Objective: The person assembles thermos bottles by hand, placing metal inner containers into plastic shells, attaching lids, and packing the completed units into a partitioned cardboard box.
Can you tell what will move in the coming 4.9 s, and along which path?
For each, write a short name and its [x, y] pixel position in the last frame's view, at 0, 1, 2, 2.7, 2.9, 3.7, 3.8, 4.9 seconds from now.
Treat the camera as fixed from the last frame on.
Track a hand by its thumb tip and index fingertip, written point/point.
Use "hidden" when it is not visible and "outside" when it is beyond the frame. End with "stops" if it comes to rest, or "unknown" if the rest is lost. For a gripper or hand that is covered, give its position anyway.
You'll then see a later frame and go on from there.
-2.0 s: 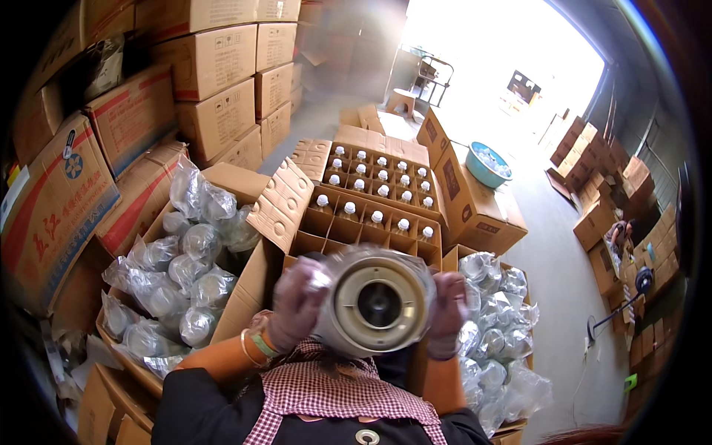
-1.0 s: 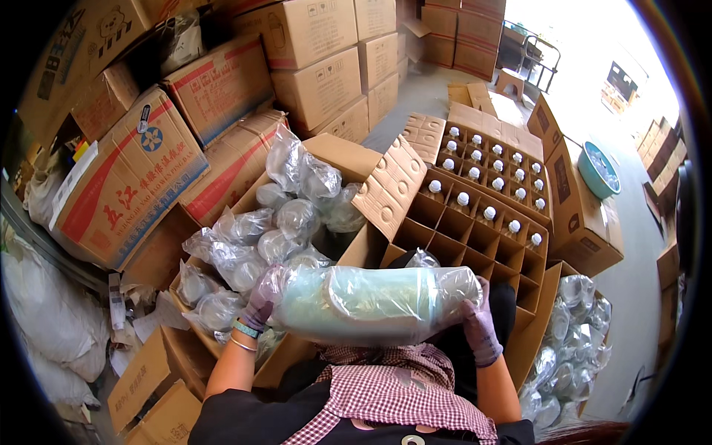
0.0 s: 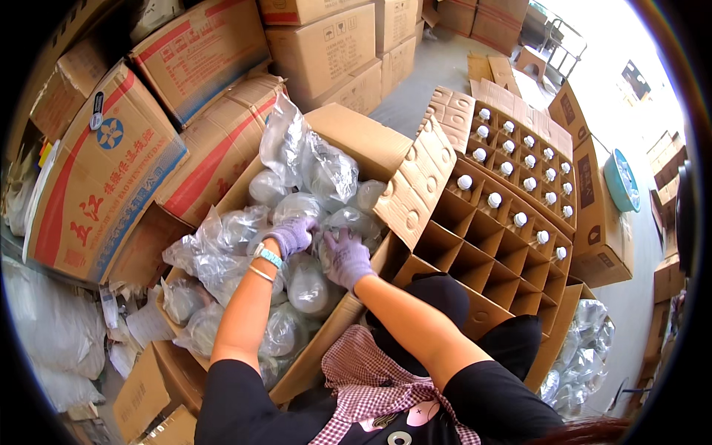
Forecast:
cream thermos shell in clear bag: [297, 216] [264, 200] [510, 331] [519, 372] [523, 360] [536, 379] stops
round beige thermos base cap: hidden hidden [541, 278] [545, 321] [547, 320] [572, 269] [555, 224] [499, 243]
left hand: [307, 232]/[315, 230] [172, 240]/[164, 203] [499, 337]/[504, 275] [542, 277]/[553, 277] outside [561, 306]/[565, 255] [538, 226]/[539, 218] [505, 284]/[523, 240]
right hand: [331, 263]/[330, 235] [337, 269]/[347, 230] [483, 352]/[521, 328] [521, 359]/[545, 329] [542, 283]/[536, 266] [616, 266]/[591, 223] [549, 258]/[585, 219] [504, 230]/[489, 213]

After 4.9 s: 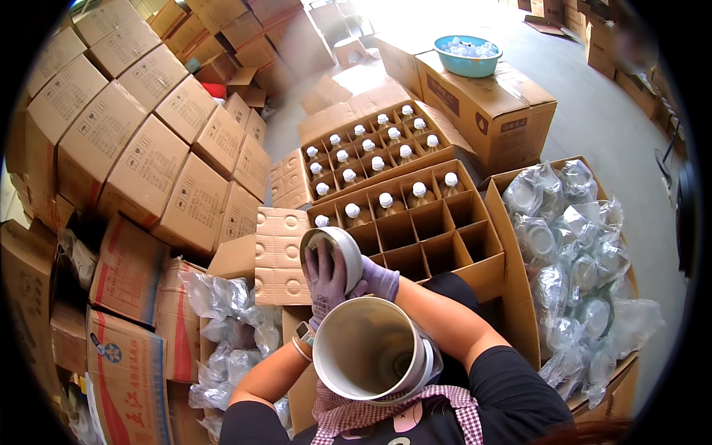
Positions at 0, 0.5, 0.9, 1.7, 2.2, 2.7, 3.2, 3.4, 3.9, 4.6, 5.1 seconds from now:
cream thermos shell in clear bag: [372, 352] [372, 352] [372, 352] [372, 352] [372, 352] [361, 336] [368, 338] [371, 343] [380, 343] [373, 340] [372, 343]
round beige thermos base cap: [333, 259] [339, 257] [337, 259] [264, 314] [190, 353] [287, 330] [291, 331] [294, 337] [299, 310] [353, 271] [357, 285]
shiny silver thermos liner: [451, 185] [451, 185] [451, 185] [443, 169] [228, 234] [350, 285] [358, 289] [363, 299] [372, 294] [361, 300] hidden
left hand: [366, 280]/[335, 245] [372, 283]/[361, 254] [357, 297]/[324, 267] [270, 301]/[302, 286] [221, 268]/[188, 240] [291, 299]/[312, 268] [283, 301]/[313, 277] [286, 305]/[320, 286] [341, 304]/[341, 298] [340, 291]/[329, 242] [343, 318]/[345, 288]
right hand: [335, 245]/[321, 243] [334, 259]/[320, 258] [340, 246]/[321, 259] [436, 157]/[442, 142] [364, 312]/[357, 221] [372, 263]/[359, 238] [349, 302]/[368, 280] [370, 314]/[354, 291] [344, 302]/[343, 288] [386, 285]/[369, 256] [393, 311]/[379, 286]

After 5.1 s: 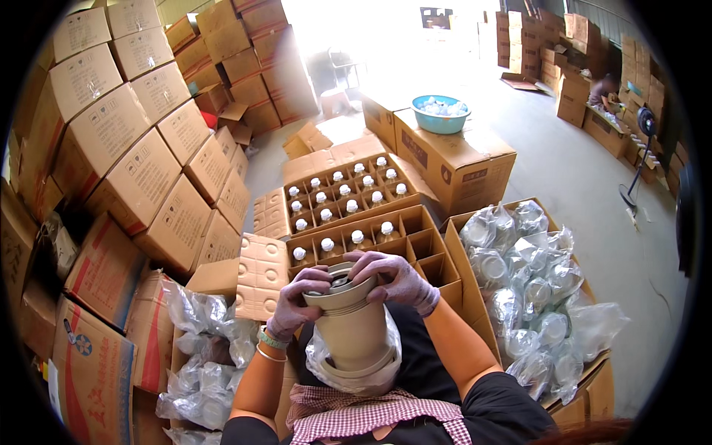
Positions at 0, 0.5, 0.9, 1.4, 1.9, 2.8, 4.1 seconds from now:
cream thermos shell in clear bag: [352, 330] [356, 331] [346, 331] [354, 341] [364, 327] [368, 384] [389, 394]
round beige thermos base cap: [339, 285] [347, 288] [333, 286] [353, 287] [364, 284] [375, 403] [392, 420]
left hand: [325, 314]/[328, 289] [348, 313]/[339, 295] [303, 275]/[326, 276] [327, 266]/[334, 287] [355, 284]/[342, 295] [349, 337]/[355, 340] [258, 399]/[258, 368]
right hand: [369, 304]/[357, 284] [380, 266]/[366, 282] [343, 310]/[341, 284] [340, 305]/[362, 295] [379, 292]/[389, 288] [388, 415]/[389, 390] [422, 364]/[426, 356]

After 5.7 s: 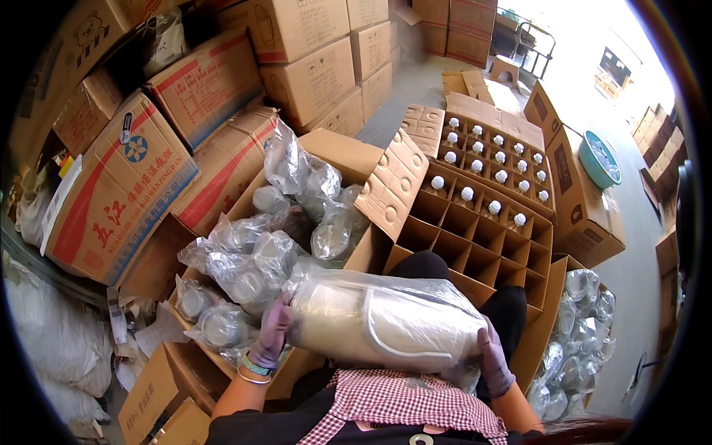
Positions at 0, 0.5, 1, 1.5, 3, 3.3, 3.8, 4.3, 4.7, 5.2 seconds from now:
cream thermos shell in clear bag: [384, 320] [413, 309] [430, 335] [459, 315] [311, 173] [269, 141] [286, 166] [291, 212] [296, 216] [296, 216]
pink thermos shell in clear bag: [268, 200] [268, 200] [268, 200] [268, 200] [268, 200] [268, 200] [268, 200] [268, 200] [265, 208] [245, 195]
left hand: [296, 306]/[302, 289] [307, 266]/[315, 263] [288, 256]/[301, 260] [307, 246]/[321, 245] [268, 199]/[268, 196] [273, 206]/[274, 203] [291, 239]/[297, 238] [259, 224]/[262, 225] [297, 214]/[295, 207] [274, 214]/[265, 197]
right hand: [481, 332]/[470, 314] [455, 388]/[458, 335] [459, 397]/[457, 343] [509, 354]/[488, 324] [324, 182]/[326, 120] [286, 168]/[270, 124] [290, 180]/[273, 152] [296, 249]/[282, 232] stops

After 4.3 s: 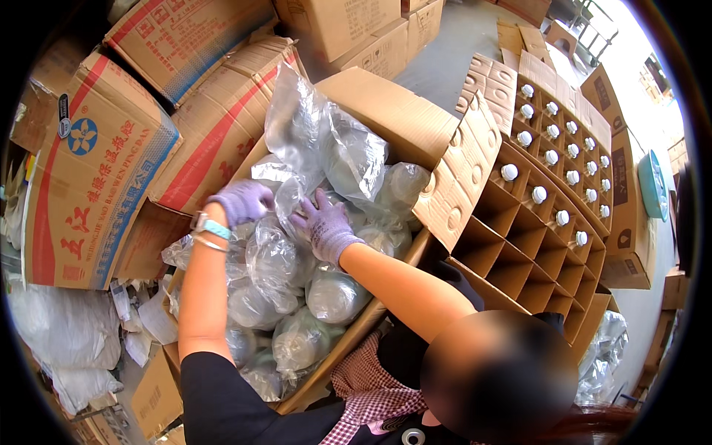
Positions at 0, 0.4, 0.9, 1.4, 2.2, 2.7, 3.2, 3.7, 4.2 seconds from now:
pink thermos shell in clear bag: [267, 178] [275, 172] [241, 173] [307, 239] [545, 377] [555, 407] [564, 412] [574, 415] [576, 413]
round beige thermos base cap: hidden hidden hidden [425, 147] [578, 323] [600, 366] [595, 377] [607, 380] [634, 283]
left hand: [264, 208]/[270, 205] [316, 180]/[314, 167] [285, 200]/[272, 168] [148, 310]/[140, 274] [511, 391]/[530, 321] [570, 256]/[584, 263] [604, 390]/[625, 320] [581, 437]/[617, 390] [617, 320]/[630, 273]
right hand: [316, 241]/[297, 217] [317, 244]/[294, 220] [312, 246]/[293, 224] [372, 308]/[363, 259] [509, 377]/[554, 353] [576, 402]/[607, 385] [615, 352]/[625, 327] [591, 378]/[608, 324] [645, 279]/[639, 243]

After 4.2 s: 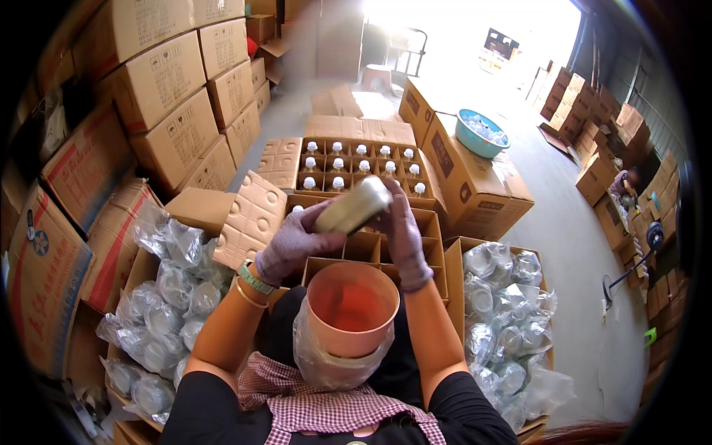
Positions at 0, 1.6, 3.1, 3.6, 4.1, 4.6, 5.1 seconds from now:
round beige thermos base cap: [354, 207] [337, 242] [207, 246] [300, 326] [287, 320] [290, 300] [357, 249]
shiny silver thermos liner: [394, 225] [394, 225] [323, 185] [353, 273] [344, 274] [344, 277] [354, 291]
left hand: [343, 237]/[349, 205] [355, 278]/[352, 234] [293, 198]/[276, 181] [311, 277]/[330, 267] [307, 279]/[334, 266] [310, 279]/[331, 266] [349, 278]/[331, 239]
right hand: [395, 197]/[383, 183] [337, 230]/[318, 218] [400, 260]/[432, 193] [386, 274]/[384, 243] [350, 294]/[336, 269] [331, 292]/[340, 274] [381, 250]/[382, 208]

